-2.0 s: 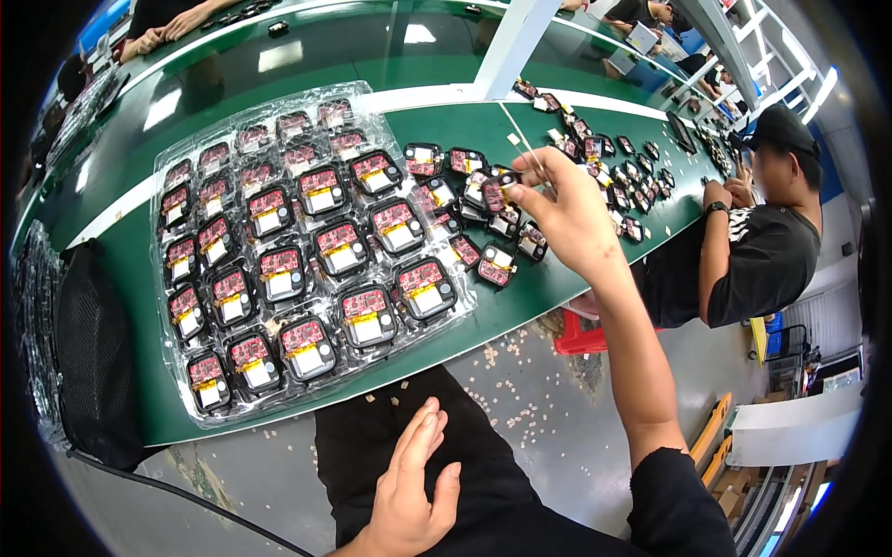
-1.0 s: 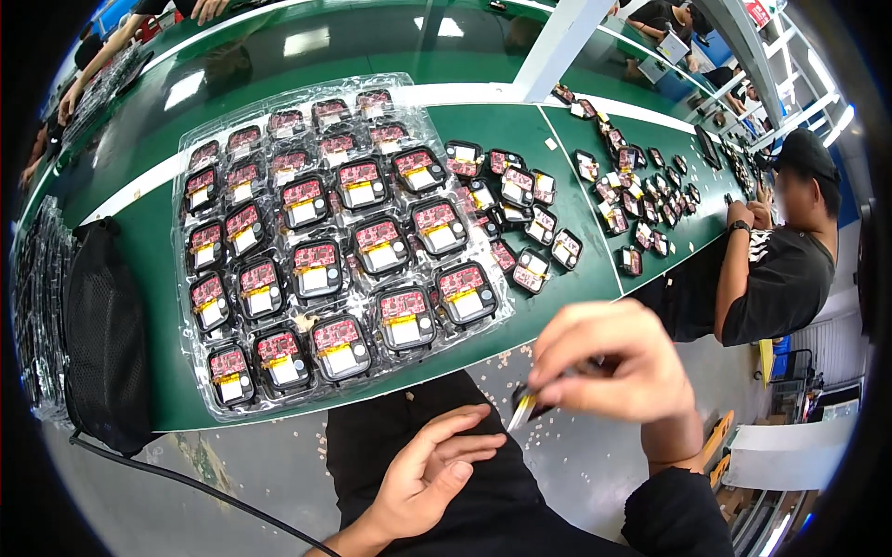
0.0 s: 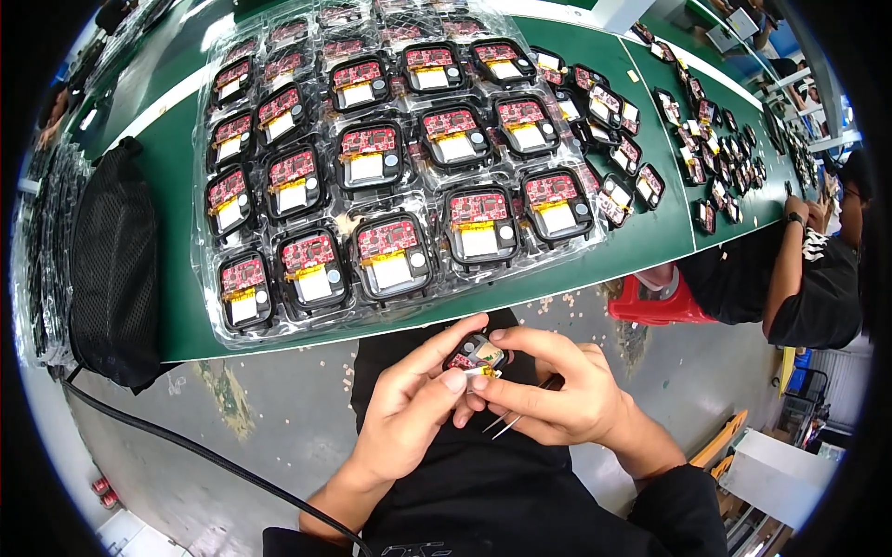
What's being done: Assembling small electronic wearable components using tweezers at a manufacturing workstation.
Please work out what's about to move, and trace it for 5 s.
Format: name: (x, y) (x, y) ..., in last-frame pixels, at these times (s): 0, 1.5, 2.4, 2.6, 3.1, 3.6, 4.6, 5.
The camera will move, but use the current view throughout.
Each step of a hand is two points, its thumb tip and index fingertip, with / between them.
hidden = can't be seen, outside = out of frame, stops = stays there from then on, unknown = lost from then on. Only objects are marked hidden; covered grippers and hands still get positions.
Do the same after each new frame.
metal tweezers: (513, 415) (520, 359) (519, 368) (515, 358) (513, 372) (548, 362) (563, 353) (546, 393)
black watch case with red circuit board: (477, 358) (470, 372) (459, 366) (465, 368) (468, 371) (452, 377) (475, 364) (457, 367)
left hand: (457, 372)/(472, 315) (471, 386)/(462, 327) (465, 381)/(448, 338) (469, 388)/(453, 335) (467, 388)/(457, 340) (466, 380)/(439, 359) (465, 371)/(462, 336) (462, 374)/(450, 338)
right hand: (505, 401)/(482, 382) (568, 376)/(555, 346) (531, 386)/(531, 340) (549, 371)/(535, 340) (559, 377)/(550, 353) (525, 376)/(538, 345) (507, 373)/(491, 356) (502, 376)/(496, 360)

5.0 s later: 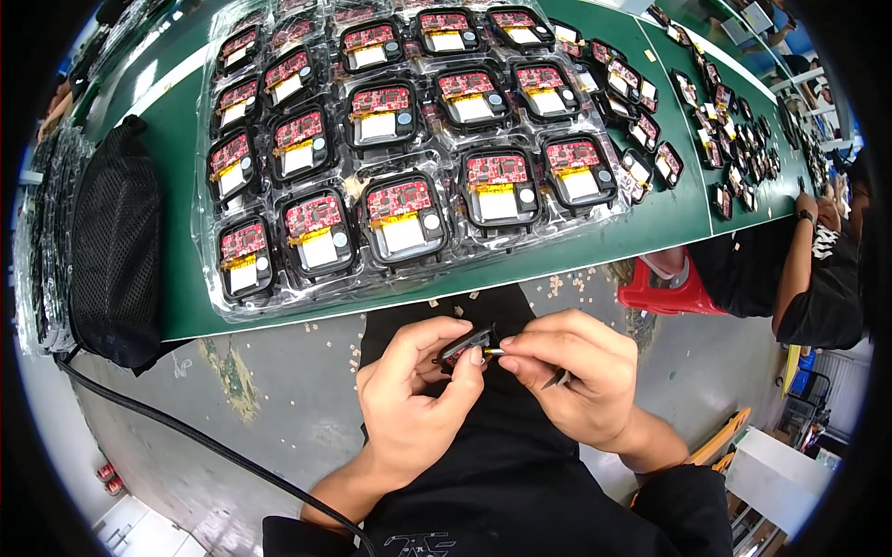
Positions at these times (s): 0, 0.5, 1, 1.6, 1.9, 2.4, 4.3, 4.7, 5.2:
metal tweezers: (560, 376) (554, 369) (567, 344) (554, 340) (561, 330) (562, 371) (539, 362) (531, 351) (534, 345)
black watch case with red circuit board: (467, 347) (479, 342) (477, 341) (487, 348) (492, 339) (499, 369) (505, 363) (485, 365) (497, 352)
left hand: (472, 354)/(461, 315) (481, 366)/(474, 310) (482, 360)/(466, 307) (479, 370)/(480, 317) (486, 367)/(463, 300) (460, 362)/(474, 335) (481, 381)/(495, 364) (463, 372)/(468, 344) (472, 373)/(482, 350)
right hand: (514, 357)/(509, 339) (519, 346)/(503, 332) (506, 346)/(499, 328) (490, 347)/(503, 319) (499, 345)/(503, 321) (491, 389)/(508, 328) (489, 375)/(483, 361) (478, 367)/(469, 354) (485, 357)/(473, 342)

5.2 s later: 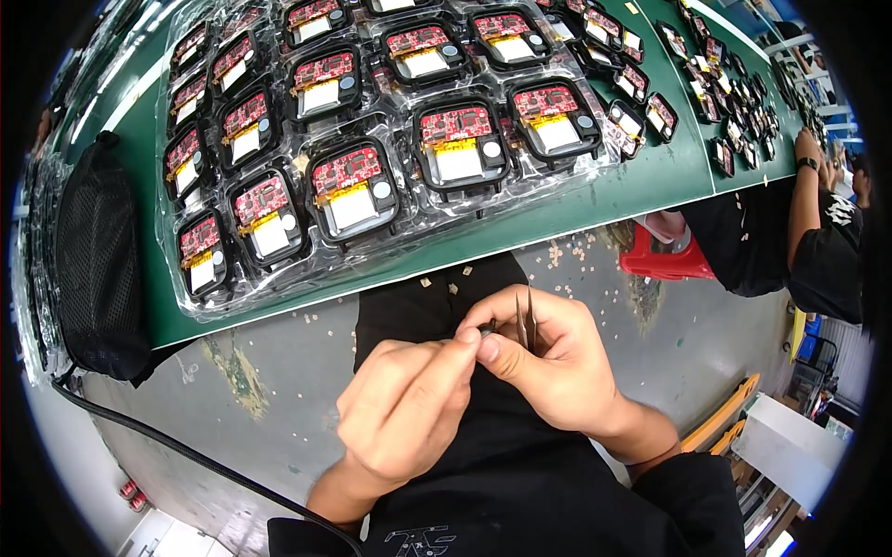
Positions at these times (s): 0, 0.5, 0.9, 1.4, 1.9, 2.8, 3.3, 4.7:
metal tweezers: (527, 322) (536, 366) (629, 35) outside (698, 170) (561, 333) (547, 328) (494, 322)
black watch case with red circuit board: (486, 331) (482, 374) (579, 31) (558, 14) stops
black watch case with red circuit board: hidden hidden hidden outside (644, 157) (470, 339) (470, 331) (440, 318)
left hand: (461, 356)/(467, 331) (463, 384)/(440, 343) (467, 376)/(458, 329) (485, 367)/(489, 340) (470, 443)/(480, 360) (483, 364)/(435, 311) (451, 343)/(434, 318) (423, 346)/(407, 291)
right hand: (473, 337)/(460, 322) (488, 375)/(482, 333) (596, 25)/(606, 15) outside (631, 192)/(652, 110) (497, 358)/(501, 318) (495, 342)/(494, 310) (531, 339)/(538, 295)

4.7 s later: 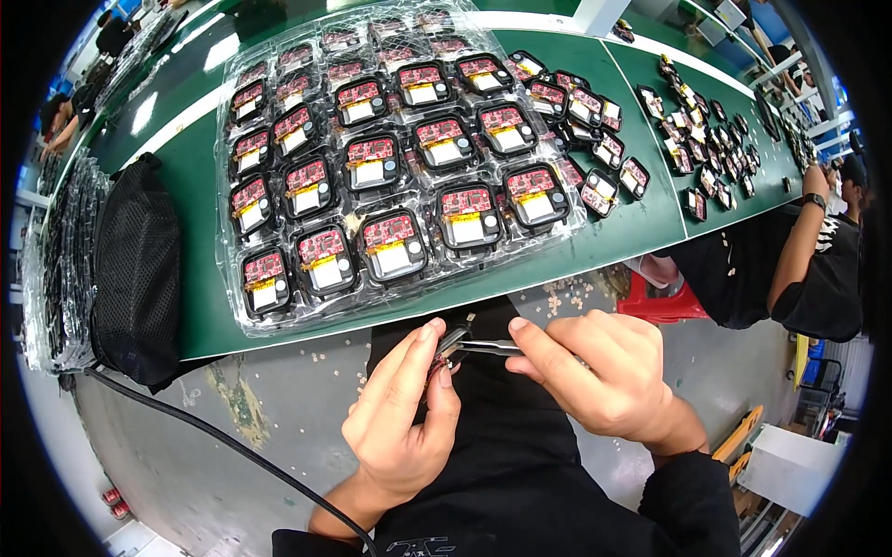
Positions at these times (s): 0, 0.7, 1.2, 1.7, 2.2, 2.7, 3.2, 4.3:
metal tweezers: (491, 348) (474, 351) (483, 345) (475, 352) (476, 347) (474, 346) (524, 344) (479, 349)
black watch case with red circuit board: (449, 344) (434, 341) (437, 342) (437, 343) (432, 342) (429, 342) (410, 345) (432, 350)
left hand: (434, 368)/(424, 321) (422, 361)/(409, 321) (422, 362)/(413, 321) (423, 363)/(413, 322) (419, 364)/(410, 323) (411, 362)/(402, 316) (406, 360)/(377, 304) (429, 367)/(410, 312)
right hand: (521, 363)/(524, 326) (505, 373)/(504, 335) (511, 365)/(517, 325) (506, 370)/(516, 339) (506, 364)/(515, 331) (507, 360)/(516, 339) (552, 356)/(566, 343) (508, 362)/(516, 337)

